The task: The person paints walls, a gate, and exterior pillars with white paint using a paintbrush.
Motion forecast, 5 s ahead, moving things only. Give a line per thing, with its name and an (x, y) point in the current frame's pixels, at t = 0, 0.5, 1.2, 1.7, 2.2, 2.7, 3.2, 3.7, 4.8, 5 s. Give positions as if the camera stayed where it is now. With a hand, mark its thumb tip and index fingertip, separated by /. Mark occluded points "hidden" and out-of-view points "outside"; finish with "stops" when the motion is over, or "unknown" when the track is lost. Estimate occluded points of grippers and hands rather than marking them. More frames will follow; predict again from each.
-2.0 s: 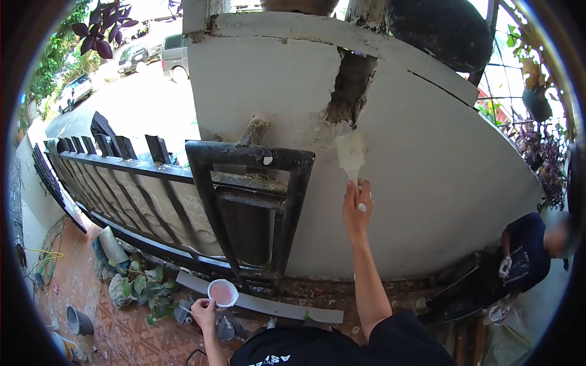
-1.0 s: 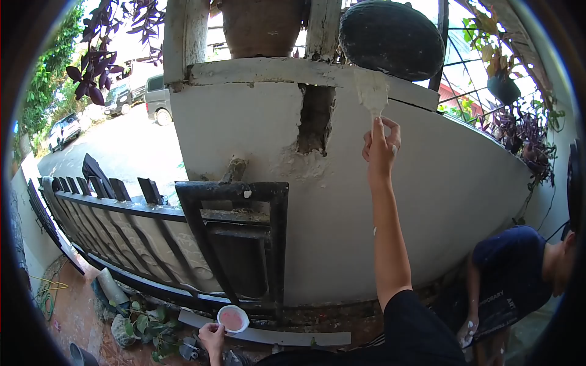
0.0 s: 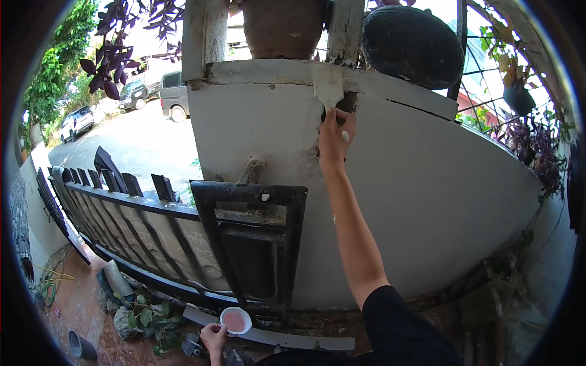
white paint-covered paintbrush: (329, 99) (327, 106) (332, 84) (347, 81) (293, 66) (257, 73) (230, 76) (273, 74) (303, 89) (327, 91)
small white paint cup: (235, 320) (238, 320) (234, 326) (233, 329) (228, 333) (221, 343) (199, 354) (199, 357) (200, 353) (203, 346)
left hand: (223, 327)/(221, 328) (226, 328)/(223, 329) (222, 332)/(220, 334) (220, 337)/(218, 337) (217, 340)/(214, 342) (213, 352)/(210, 353) (191, 364)/(190, 365) outside (193, 362)/(191, 363) (194, 354)/(192, 355)
right hand: (331, 113)/(331, 118) (331, 118)/(332, 122) (343, 103)/(350, 102) (356, 97)/(359, 89) (311, 77)/(313, 66) (269, 77)/(274, 72) (246, 74)/(252, 69) (285, 77)/(292, 73) (319, 97)/(324, 91) (339, 101)/(345, 97)

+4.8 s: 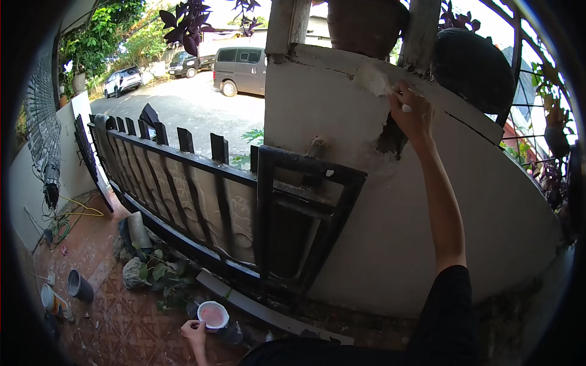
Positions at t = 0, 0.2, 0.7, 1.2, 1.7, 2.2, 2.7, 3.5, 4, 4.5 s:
white paint-covered paintbrush: (381, 86) (402, 93) (390, 106) (401, 144) (433, 225) (455, 322) (445, 355) outside outside (478, 362)
small white paint cup: (212, 315) (218, 308) (232, 308) (233, 313) (270, 303) (356, 314) (415, 345) (442, 358) (463, 342) (483, 308)
left hand: (202, 323)/(199, 323) (207, 315)/(203, 315) (220, 314)/(216, 314) (223, 320)/(219, 321) (253, 308)/(249, 307) (327, 308)/(325, 307) (388, 336)/(387, 335) (420, 349)/(418, 348) (448, 335)/(445, 334) (471, 305)/(469, 302)
right hand: (394, 96)/(399, 92) (410, 104)/(416, 101) (404, 119)/(408, 117) (408, 155)/(412, 157) (438, 238)/(435, 242) (446, 331)/(446, 333) outside/(444, 365) outside outside (476, 364)/(472, 363)

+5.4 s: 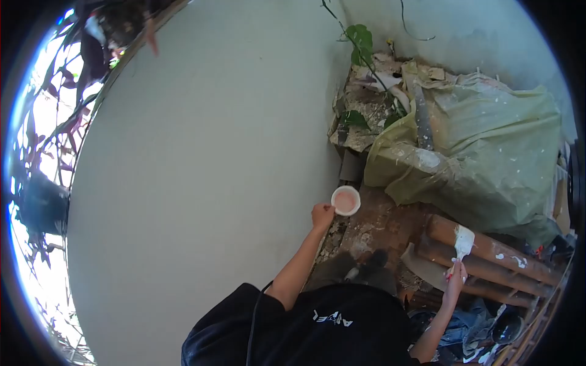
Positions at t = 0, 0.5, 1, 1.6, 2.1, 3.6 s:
white paint-covered paintbrush: (462, 249) (464, 225) (454, 188) (458, 164) (469, 119) (407, 94)
small white paint cup: (345, 200) (351, 141) (356, 137) stops
left hand: (331, 207)/(329, 208) (345, 148)/(346, 150) (351, 144)/(352, 145) (352, 144)/(351, 147) (418, 37)/(420, 37) (366, 109)/(368, 107)
right hand: (458, 259)/(452, 259) (461, 232)/(455, 234) (452, 195)/(447, 200) (458, 169)/(455, 175) (472, 126)/(470, 132) (412, 101)/(409, 108)

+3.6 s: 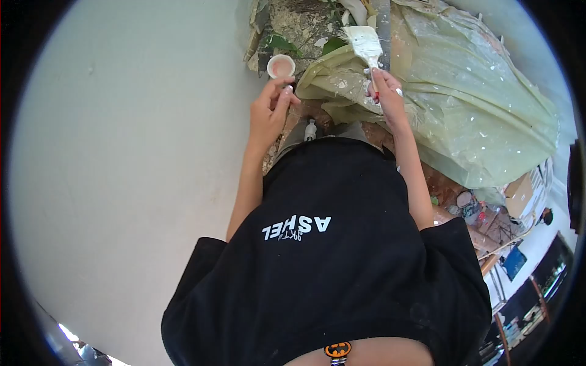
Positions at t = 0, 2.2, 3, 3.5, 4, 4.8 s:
white paint-covered paintbrush: (370, 53) hidden hidden hidden (322, 67) (278, 64)

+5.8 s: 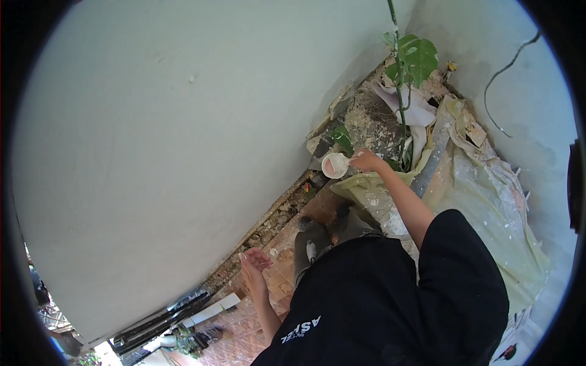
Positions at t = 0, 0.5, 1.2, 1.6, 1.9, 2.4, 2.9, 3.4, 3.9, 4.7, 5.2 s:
white paint-covered paintbrush: (343, 162) (355, 114) hidden hidden hidden outside outside outside outside outside (351, 87)
left hand: (240, 255)/(259, 251) (246, 231)/(268, 230) (263, 213)/(285, 213) (263, 222)/(286, 222) (265, 221)/(287, 222) (268, 221)/(282, 221) (262, 219)/(283, 221) (263, 219)/(284, 222) (266, 222)/(286, 225) (274, 228)/(291, 231) (278, 225)/(294, 230)
right hand: (352, 162)/(354, 161) (381, 126)/(377, 140) outside unknown

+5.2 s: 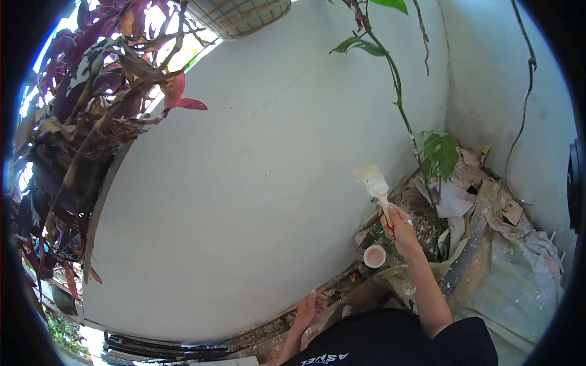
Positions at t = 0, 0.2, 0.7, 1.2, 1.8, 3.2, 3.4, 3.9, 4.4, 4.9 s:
white paint-covered paintbrush: (377, 189) (347, 196) (313, 217) (377, 226) (376, 211) (385, 230) (387, 246) (374, 249) (377, 249) (385, 259)
left hand: (312, 292)/(324, 299) (310, 297)/(322, 303) (303, 306)/(317, 312) (318, 310)/(326, 319) (317, 305)/(325, 313) (310, 274)/(313, 283) (312, 275)/(314, 285) (309, 278)/(312, 287) (305, 276)/(310, 287) (315, 273)/(318, 281)
right hand: (390, 206)/(381, 211) (366, 209)/(358, 210) (330, 224)/(329, 228) (382, 231)/(384, 228) (385, 210)/(386, 208) (389, 239)/(390, 240) (392, 255)/(395, 255) (376, 254)/(376, 253) (378, 252)/(379, 251) (390, 267)/(390, 268)

